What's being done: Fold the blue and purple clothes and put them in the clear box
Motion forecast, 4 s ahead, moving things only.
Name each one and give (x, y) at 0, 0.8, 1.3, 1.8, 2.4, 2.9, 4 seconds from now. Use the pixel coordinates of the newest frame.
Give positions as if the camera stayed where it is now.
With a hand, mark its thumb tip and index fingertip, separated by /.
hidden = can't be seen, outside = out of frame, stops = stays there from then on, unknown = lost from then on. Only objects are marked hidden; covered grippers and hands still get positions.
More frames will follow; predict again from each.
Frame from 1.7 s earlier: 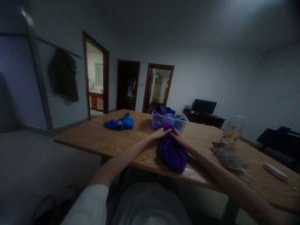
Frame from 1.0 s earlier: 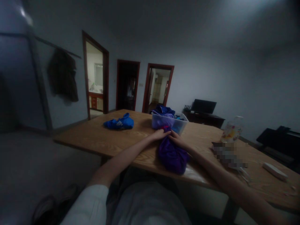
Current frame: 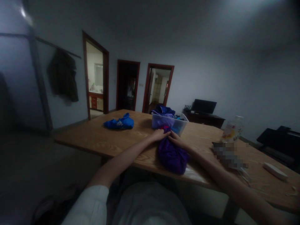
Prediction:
purple garment: (172, 152) (172, 152) (172, 154) (172, 152) (168, 144) (168, 143) (167, 137)
left hand: (171, 132)/(165, 136) (172, 135)/(166, 132) (171, 142)/(165, 136) (166, 146)/(168, 136) (166, 132)/(167, 129) (169, 128)/(169, 129) (166, 129)/(167, 126)
right hand: (167, 135)/(165, 131) (168, 137)/(169, 129) (167, 139)/(168, 137) (169, 136)/(167, 133) (169, 134)/(168, 129) (170, 132)/(173, 123) (168, 135)/(168, 127)

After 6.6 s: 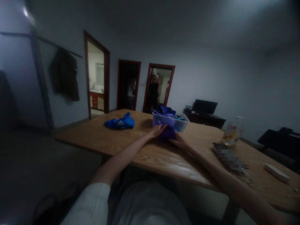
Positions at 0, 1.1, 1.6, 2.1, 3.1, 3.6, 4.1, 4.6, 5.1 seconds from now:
purple garment: (167, 133) hidden (181, 109) (178, 114) stops
blue garment with white logo: (121, 122) (121, 122) (121, 122) (121, 122) (122, 127) (138, 129) (153, 133) (156, 135) (158, 133)
left hand: (166, 125)/(165, 127) (167, 136)/(166, 135) (168, 136)/(165, 136) (145, 124)/(143, 117) (140, 121)/(138, 120) (154, 128)/(157, 127) (164, 130)/(165, 127) unknown

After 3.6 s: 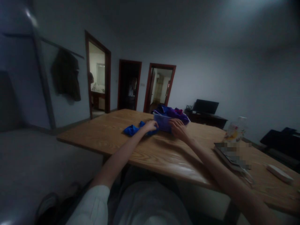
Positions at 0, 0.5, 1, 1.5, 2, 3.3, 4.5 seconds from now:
blue garment with white logo: (139, 129) (153, 133) (157, 134) (159, 133) (161, 134) (163, 135) (162, 138)
left hand: (155, 128)/(158, 127) (165, 130)/(166, 127) unknown
right hand: (173, 128)/(168, 123) (168, 137)/(165, 130) (169, 131)/(168, 131) (165, 135)/(165, 128) (172, 129)/(168, 128) (171, 124)/(167, 127) (165, 133)/(161, 132)

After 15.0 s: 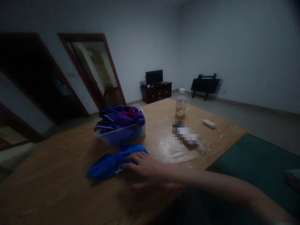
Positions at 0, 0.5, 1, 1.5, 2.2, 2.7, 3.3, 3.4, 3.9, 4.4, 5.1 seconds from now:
blue garment with white logo: (117, 162) (121, 156) (132, 146) (135, 148) (138, 150) (136, 154) (137, 155) (137, 154) (137, 158) (127, 157) (135, 152)
right hand: (137, 191)/(127, 175) (125, 151)/(126, 150) (132, 140)/(132, 136) (137, 132)/(133, 133) (137, 132)/(134, 135) (132, 139)/(129, 136) (133, 143)/(131, 137) (134, 141)/(133, 137) (132, 146)/(130, 140) (131, 163)/(124, 141) (136, 135)/(135, 131)

